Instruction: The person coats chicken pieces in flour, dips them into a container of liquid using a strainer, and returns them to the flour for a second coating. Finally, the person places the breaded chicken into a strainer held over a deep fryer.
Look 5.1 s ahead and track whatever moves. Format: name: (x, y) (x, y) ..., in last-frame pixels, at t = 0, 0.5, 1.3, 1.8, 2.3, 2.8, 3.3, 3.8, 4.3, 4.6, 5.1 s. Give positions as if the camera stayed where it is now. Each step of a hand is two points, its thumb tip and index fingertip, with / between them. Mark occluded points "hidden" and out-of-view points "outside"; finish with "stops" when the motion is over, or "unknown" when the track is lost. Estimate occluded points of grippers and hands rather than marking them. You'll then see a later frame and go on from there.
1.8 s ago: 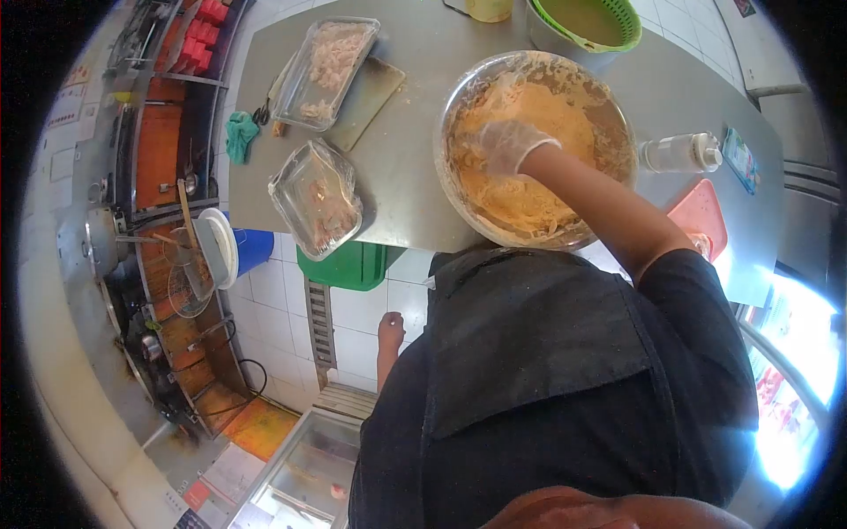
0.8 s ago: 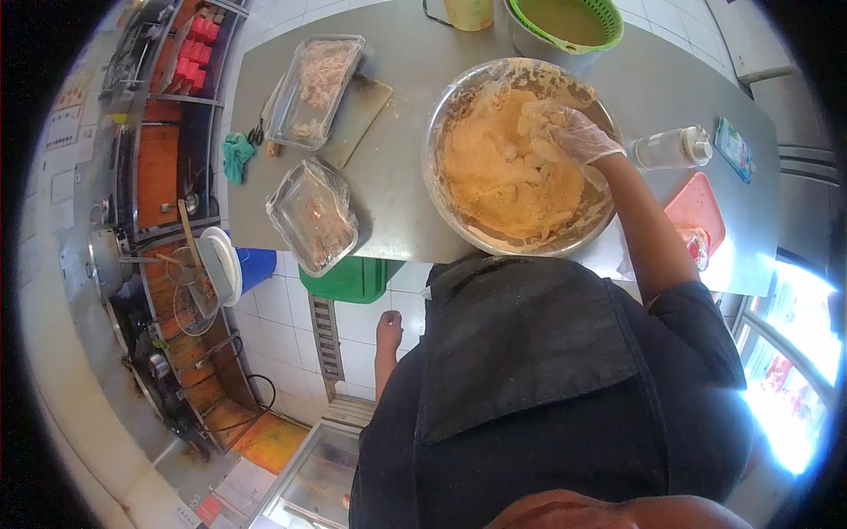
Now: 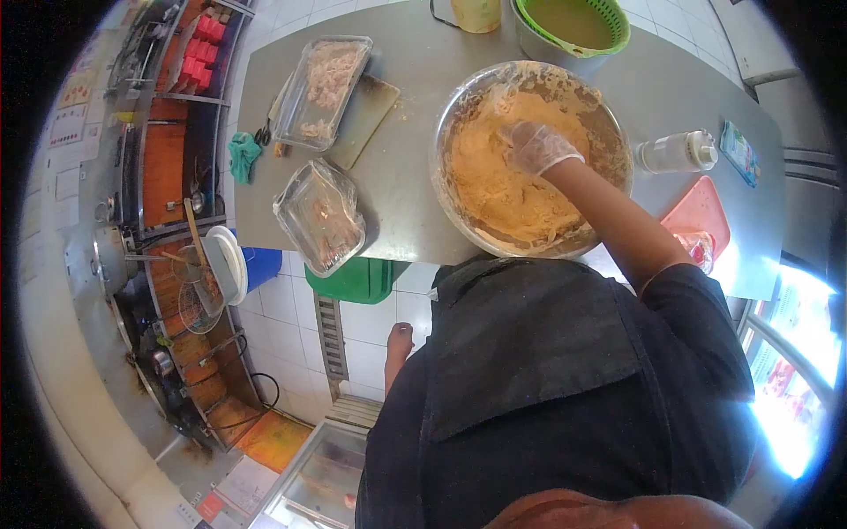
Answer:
handful of floured chicken strips: (510, 139) (570, 42) hidden hidden hidden hidden hidden hidden hidden hidden hidden
handful of floured chicken strips: hidden hidden hidden hidden hidden hidden hidden (555, 135) (515, 150) (525, 130) (537, 153)
right hand: (501, 150)/(508, 139) (566, 34)/(556, 26) (543, 183)/(543, 154) (566, 200)/(561, 182) (569, 191)/(570, 183) (573, 211)/(574, 199) (573, 211)/(562, 198) (553, 151)/(541, 136) (524, 167)/(518, 150) (521, 146)/(525, 137) (540, 159)/(538, 136)

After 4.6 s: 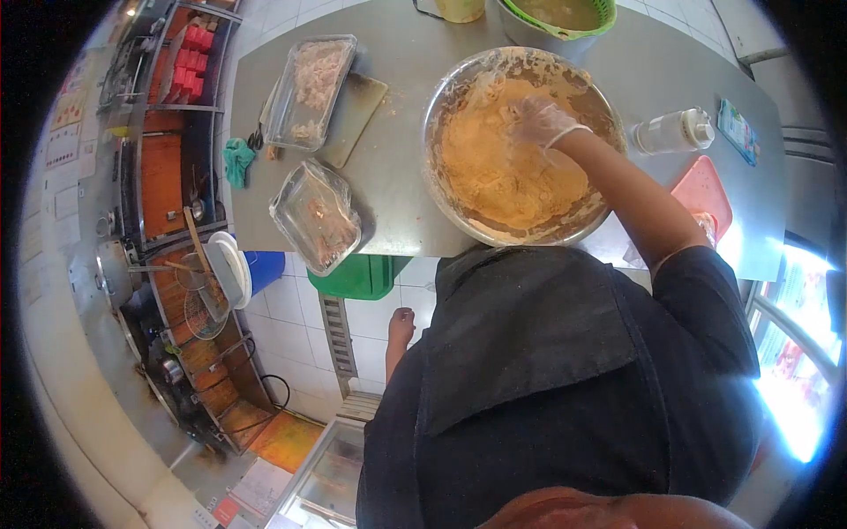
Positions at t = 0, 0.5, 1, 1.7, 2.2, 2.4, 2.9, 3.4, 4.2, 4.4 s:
handful of floured chicken strips: (513, 116) (527, 139) (522, 153) (526, 141) (547, 108) (522, 136) (529, 119) (530, 103) hidden hidden
left hand: (412, 311)/(410, 309) (410, 311)/(409, 309) (411, 307)/(409, 305) (411, 308)/(409, 305) (412, 318)/(410, 317) (413, 314)/(411, 313) (414, 314)/(412, 311) (413, 316)/(411, 313) (414, 333)/(411, 331) (417, 318)/(415, 317)
right hand: (510, 133)/(515, 124) (529, 146)/(528, 122) (529, 184)/(519, 153) (535, 174)/(524, 135) (539, 114)/(533, 95) (533, 153)/(520, 137) (537, 139)/(513, 119) (529, 111)/(521, 92) (506, 100)/(495, 74) (497, 192)/(480, 168)

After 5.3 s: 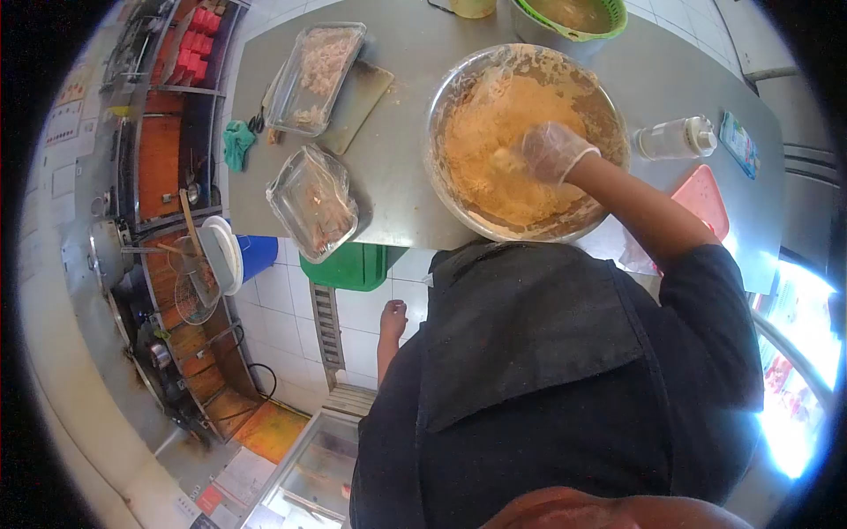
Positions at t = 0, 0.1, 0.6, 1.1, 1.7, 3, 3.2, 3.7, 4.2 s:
green plastic strainer basket: (570, 13) (570, 13) (570, 13) (570, 13) (570, 13) outside outside outside outside
floured chicken strip: (507, 160) (514, 150) (525, 111) (555, 4) hidden hidden hidden hidden hidden
left hand: (404, 303)/(401, 300) (407, 305)/(403, 301) (406, 312)/(404, 311) (405, 302)/(401, 301) (525, 106)/(527, 109) (561, 22)/(564, 38) (557, 18)/(560, 39) (562, 7)/(562, 14) (544, 23)/(545, 29)
right hand: (523, 165)/(533, 157) (530, 148)/(528, 141) (533, 117)/(525, 106) outside (526, 185)/(513, 160) (535, 181)/(534, 171) (534, 179)/(533, 173) (538, 180)/(536, 177) (530, 181)/(532, 178)

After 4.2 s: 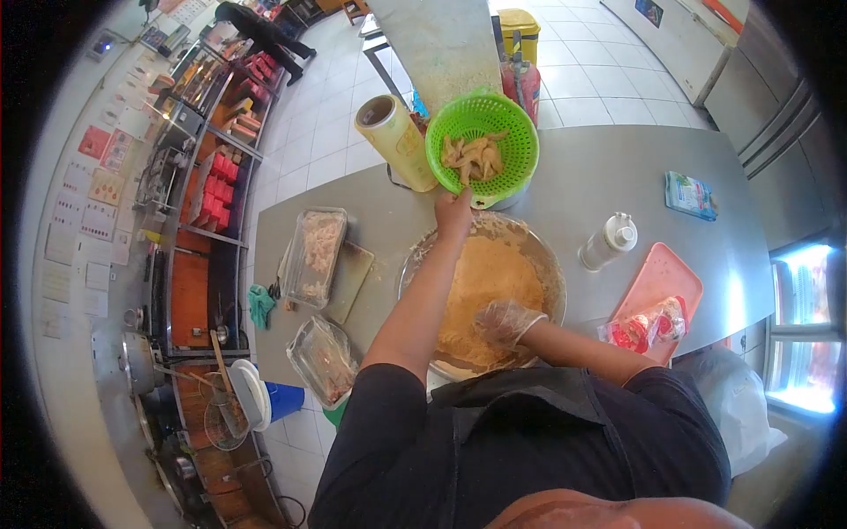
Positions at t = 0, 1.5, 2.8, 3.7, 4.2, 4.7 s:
green plastic strainer basket: (482, 145) (479, 163) (474, 272) (462, 265) (445, 245) (480, 151)
pile of chicken strips: (474, 156) (468, 163) hidden hidden (468, 294) (468, 294)
left hand: (469, 190)/(472, 193) (450, 190)/(455, 194) (436, 311)/(428, 310) (413, 309)/(406, 303) (406, 286)/(399, 291) (450, 183)/(463, 190)
right hand: (482, 331)/(486, 326) (453, 330)/(432, 316) (519, 322)/(515, 301) (512, 315)/(508, 297) (511, 315)/(514, 304) (511, 322)/(519, 302)

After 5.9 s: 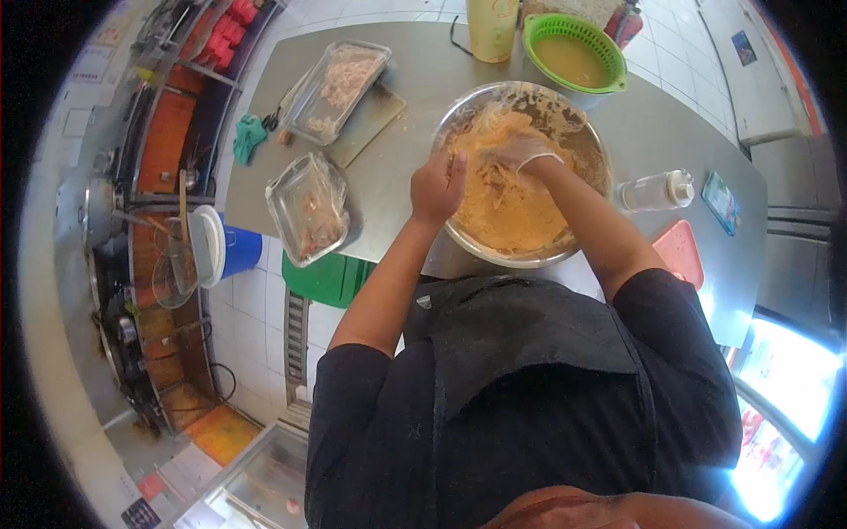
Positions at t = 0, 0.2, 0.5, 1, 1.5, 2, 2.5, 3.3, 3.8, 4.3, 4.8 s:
pile of chicken strips: (503, 176) (513, 198) hidden hidden hidden hidden hidden (497, 189) (490, 185) (492, 192) (486, 166)
right hand: (485, 154)/(506, 144) (494, 190)/(498, 171) (467, 192)/(472, 173) (516, 216)/(507, 176) (531, 166)/(536, 161) (505, 215)/(515, 176) (498, 187)/(507, 160) (502, 180)/(523, 149) (492, 193)/(498, 168) (488, 222)/(513, 184) (488, 188)/(498, 137)

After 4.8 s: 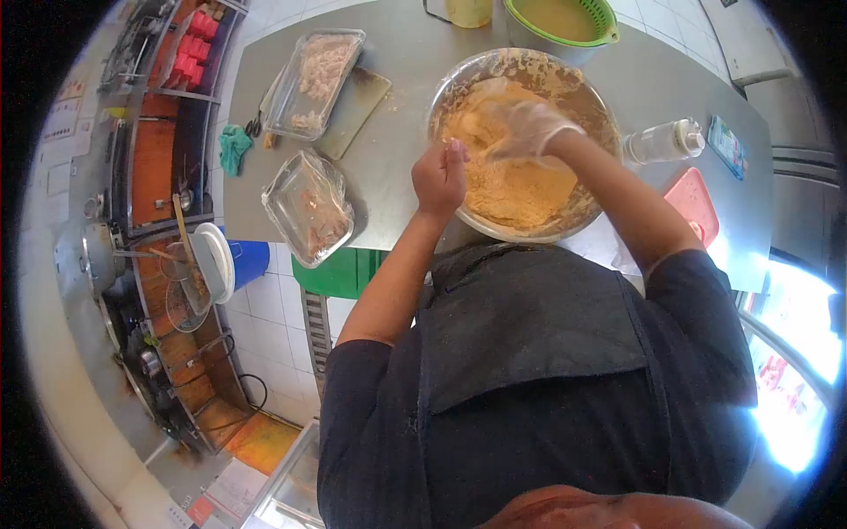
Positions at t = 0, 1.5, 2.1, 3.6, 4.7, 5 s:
pile of chicken strips: (487, 135) hidden hidden hidden (494, 151) (505, 157)
right hand: (494, 159)/(495, 103) (497, 204)/(493, 178) (504, 180)/(512, 152) (479, 191)/(487, 141) (502, 163)/(510, 142) (533, 153)/(535, 137)

